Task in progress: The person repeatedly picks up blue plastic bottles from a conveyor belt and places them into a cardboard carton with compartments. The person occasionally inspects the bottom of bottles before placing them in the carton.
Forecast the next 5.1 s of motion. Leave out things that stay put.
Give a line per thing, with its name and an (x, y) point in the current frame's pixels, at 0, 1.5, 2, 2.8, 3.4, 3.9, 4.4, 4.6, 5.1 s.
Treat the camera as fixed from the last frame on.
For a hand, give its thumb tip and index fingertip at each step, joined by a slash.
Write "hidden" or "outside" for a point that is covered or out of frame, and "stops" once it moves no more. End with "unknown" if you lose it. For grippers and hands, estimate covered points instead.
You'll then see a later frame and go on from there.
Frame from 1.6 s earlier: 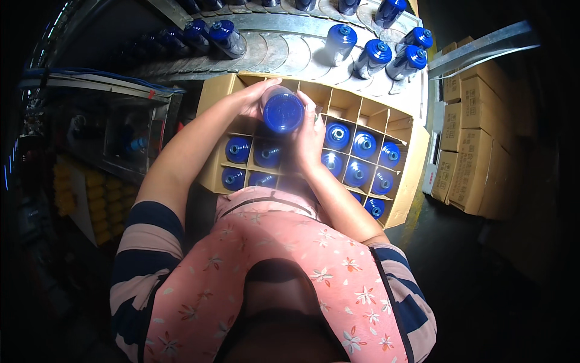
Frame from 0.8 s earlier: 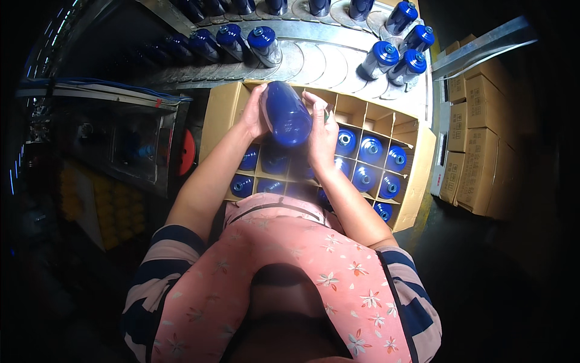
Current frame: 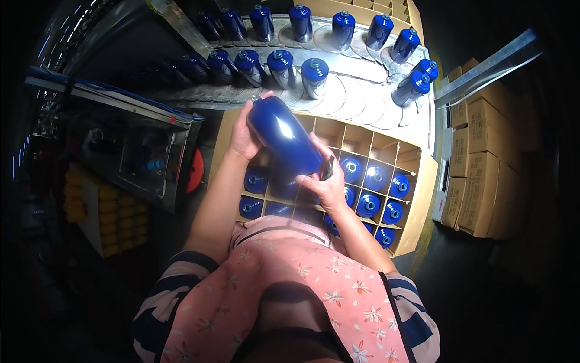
blue plastic bottle: (285, 136) (420, 65) (394, 73) (399, 50) (399, 50) hidden hidden hidden hidden
blue plastic bottle: hidden (274, 153) (278, 157) (285, 164) (291, 145) (285, 139) (291, 147) stops
left hand: (248, 100)/(271, 95) (431, 54)/(430, 44) (405, 69)/(406, 59) (275, 167)/(278, 154) (286, 140)/(285, 128) (242, 97)/(256, 100) (292, 139)/(304, 143) (284, 141)/(296, 138) (249, 135)/(282, 127)
right hand: (300, 180)/(314, 141) (389, 187)/(403, 172) (386, 199)/(398, 182) (406, 193)/(417, 177) (421, 175)/(422, 164) (332, 169)/(328, 140) (319, 147)/(313, 125) (319, 146)/(312, 124) (307, 110)/(291, 111)

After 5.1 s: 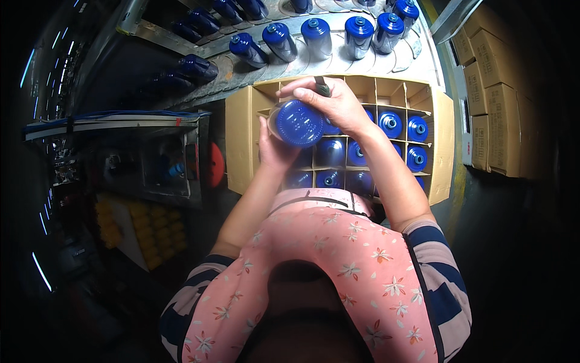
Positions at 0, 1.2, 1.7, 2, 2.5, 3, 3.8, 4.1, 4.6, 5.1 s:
blue plastic bottle: (296, 123) (288, 124) (288, 126) (288, 126) (288, 126) (288, 127) (289, 127) (291, 126) (216, 101) (257, 54)
left hand: (260, 117)/(288, 103) (255, 119)/(281, 96) (265, 114)/(279, 107) (263, 115)/(278, 108) (262, 117)/(279, 108) (259, 118)/(278, 108) (258, 121)/(281, 100) (261, 120)/(281, 107) (188, 114)/(200, 101) (263, 50)/(244, 41)
right hand: (299, 90)/(286, 92) (292, 79)/(284, 80) (291, 81)/(282, 83) (292, 82)/(283, 84) (291, 82)/(283, 84) (292, 83)/(283, 85) (292, 84)/(284, 85) (296, 84)/(286, 86) (449, 121)/(448, 116) (443, 142)/(441, 139)

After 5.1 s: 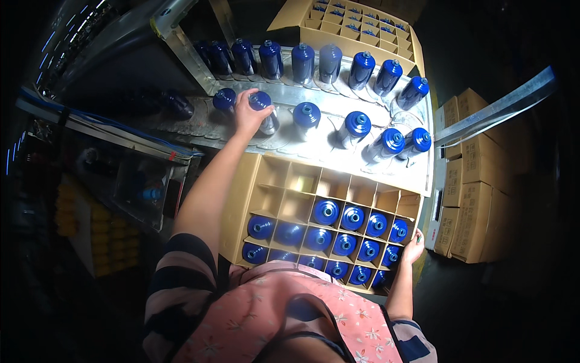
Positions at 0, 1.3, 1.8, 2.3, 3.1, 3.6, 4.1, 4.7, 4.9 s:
blue plastic bottle: (263, 111) (427, 117) stops
blue plastic bottle: (261, 227) (270, 243) (260, 241) (274, 142) (434, 220) stops
blue plastic bottle: hidden hidden hidden (195, 106) (225, 106) (243, 104) (259, 112) (288, 116) (288, 116)
left hand: (270, 108)/(255, 92) (280, 230)/(281, 218) (256, 220)/(256, 210) (256, 117)/(254, 103) (229, 104)/(220, 92) (240, 96)/(232, 89) (250, 112)/(247, 102) (246, 205)/(246, 196) (254, 214)/(256, 204)
right hand: (418, 233)/(416, 230) (430, 224)/(428, 220) (419, 221)/(415, 218) (417, 230)/(414, 227) (419, 235)/(416, 233) (420, 237)/(418, 234) (412, 230)/(410, 228) (409, 221)/(407, 218) (410, 218)/(407, 216)

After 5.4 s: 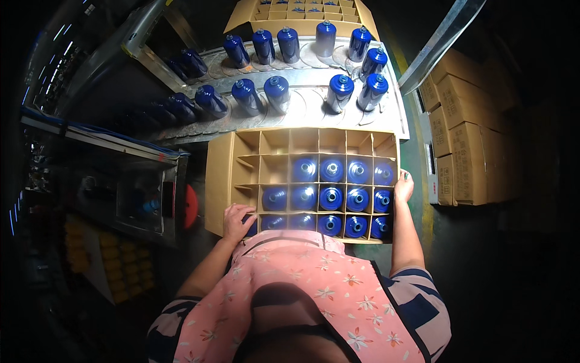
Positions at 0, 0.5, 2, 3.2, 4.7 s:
blue plastic bottle: hidden hidden (281, 92) (311, 93) (386, 80)
left hand: (254, 216)/(253, 210) (246, 202)/(246, 198) (250, 212)/(251, 206) (306, 109)/(308, 91) (249, 184)/(252, 177)
right hand: (403, 172)/(400, 171) (394, 172)/(392, 171) (407, 174)/(403, 173) (424, 180)/(422, 179) (407, 154)/(405, 153)

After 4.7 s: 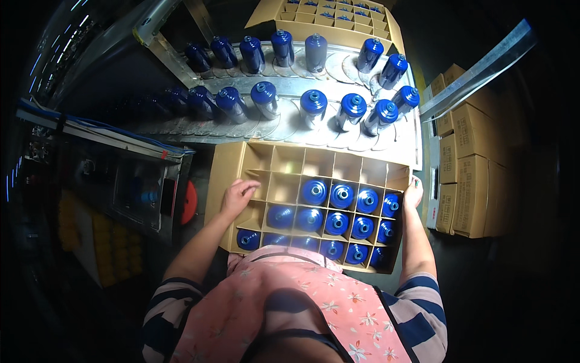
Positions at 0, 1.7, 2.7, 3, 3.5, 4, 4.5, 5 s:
blue plastic bottle: (248, 240) (201, 169) (226, 182) (211, 194) (239, 197) (244, 196) (257, 200) (272, 187)
left hand: (254, 191)/(258, 184) (195, 166)/(203, 152) (202, 177)/(215, 164) (196, 185)/(200, 175) (213, 176)/(235, 166) (222, 175)/(244, 171) (211, 177)/(240, 164) (226, 162)/(246, 152)
right hand: (415, 178)/(412, 176) (425, 176)/(422, 175) (423, 180)/(421, 179) (422, 175)/(419, 168) (255, 201)/(257, 167) (274, 188)/(262, 167) (292, 188)/(280, 170) (316, 189)/(306, 177)

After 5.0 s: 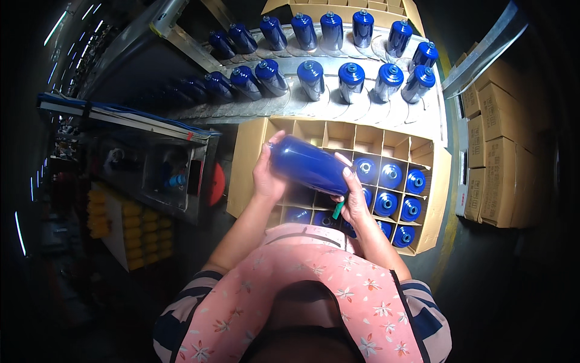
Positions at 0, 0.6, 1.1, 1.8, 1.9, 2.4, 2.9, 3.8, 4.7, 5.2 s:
blue plastic bottle: (308, 165) (354, 169) (372, 167) (374, 166) (376, 165) (321, 170) (316, 174) (289, 173) (281, 182) (288, 185)
blue plastic bottle: (271, 77) (301, 81) (341, 89) (364, 97) (380, 105) (380, 105) (380, 105) hidden hidden hidden
left hand: (261, 143)/(281, 133) (301, 75)/(297, 65) (354, 86)/(342, 69) (377, 98)/(358, 84) (363, 123)/(358, 115) (289, 170)/(298, 147) (277, 162)/(294, 156) (273, 176)/(282, 163) (284, 176)/(285, 162) (287, 174)/(289, 163)
right hand: (347, 168)/(338, 157) (388, 173)/(369, 168) (402, 173)/(385, 171) (405, 174)/(386, 170) (406, 175)/(387, 172) (353, 169)/(341, 163) (379, 165)/(374, 155) (444, 167)/(435, 159) (311, 196)/(301, 161) (298, 194)/(295, 160)

